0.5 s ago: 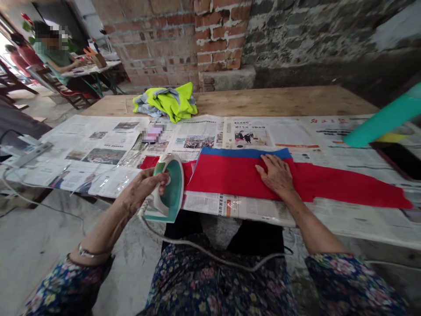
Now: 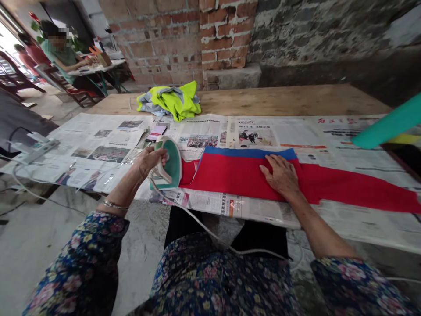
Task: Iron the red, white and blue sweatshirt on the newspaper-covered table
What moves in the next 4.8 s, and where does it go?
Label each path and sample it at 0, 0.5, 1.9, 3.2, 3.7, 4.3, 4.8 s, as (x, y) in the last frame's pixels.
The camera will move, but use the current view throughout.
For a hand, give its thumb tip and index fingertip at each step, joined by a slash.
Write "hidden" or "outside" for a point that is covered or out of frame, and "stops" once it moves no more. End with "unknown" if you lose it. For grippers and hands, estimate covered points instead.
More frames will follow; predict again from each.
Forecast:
white and teal steam iron: (165, 163) (125, 190) (184, 171) (230, 164) (234, 167) (251, 166) (382, 193)
left hand: (175, 149)/(165, 152) (132, 172)/(117, 184) (185, 158)/(171, 164) (250, 137)/(236, 147) (208, 165)/(212, 161) (202, 174)/(205, 164) (202, 172)/(203, 162)
right hand: (262, 165)/(260, 156) (261, 165)/(260, 156) (259, 164)/(259, 154) (266, 164)/(261, 153) (268, 154)/(262, 151) (242, 145)/(247, 145) (389, 157)/(397, 158)

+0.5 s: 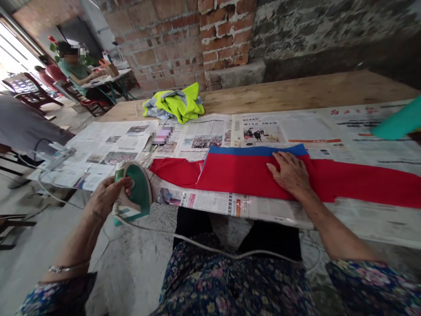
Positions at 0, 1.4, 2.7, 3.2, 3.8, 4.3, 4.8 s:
white and teal steam iron: (133, 191) (188, 172) (235, 163) (239, 165) (258, 164) (410, 188) hidden
left hand: (139, 174)/(126, 186) (189, 159)/(175, 165) (254, 135)/(240, 145) (213, 164)/(217, 161) (208, 174)/(210, 164) (207, 172)/(208, 162) (206, 171)/(208, 161)
right hand: (269, 163)/(267, 153) (267, 161)/(266, 151) (273, 161)/(268, 150) (274, 151)/(268, 148) (247, 142)/(252, 143) (416, 148)/outside unknown

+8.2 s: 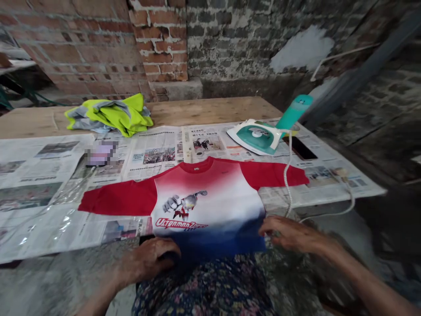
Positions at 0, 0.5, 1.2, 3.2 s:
red, white and blue sweatshirt: (207, 206) (208, 206) (196, 175) (194, 184)
left hand: (169, 266)/(179, 261) (162, 183)/(161, 177) (154, 146)/(152, 138) (146, 173)/(149, 165)
right hand: (272, 241)/(259, 240) (233, 167)/(228, 163) (216, 136)/(214, 129) (248, 178)/(242, 173)

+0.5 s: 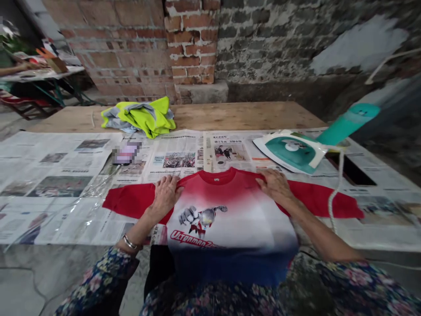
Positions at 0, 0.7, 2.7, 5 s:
white and teal steam iron: (291, 151) (291, 151) (291, 151) (328, 178)
red, white and blue sweatshirt: (225, 219) (215, 183) (213, 194) (213, 194)
left hand: (179, 187)/(179, 181) (175, 149)/(174, 140) (165, 176)/(169, 168) (237, 162)/(241, 161)
right hand: (257, 179)/(251, 174) (241, 144)/(240, 135) (276, 196)/(269, 188) (324, 176)/(332, 182)

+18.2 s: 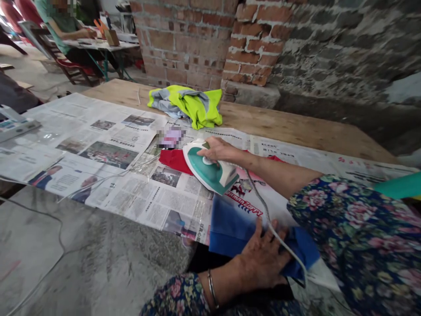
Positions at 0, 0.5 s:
white and teal steam iron: (210, 166) (202, 173)
right hand: (196, 153)/(200, 153) (191, 163)/(191, 159)

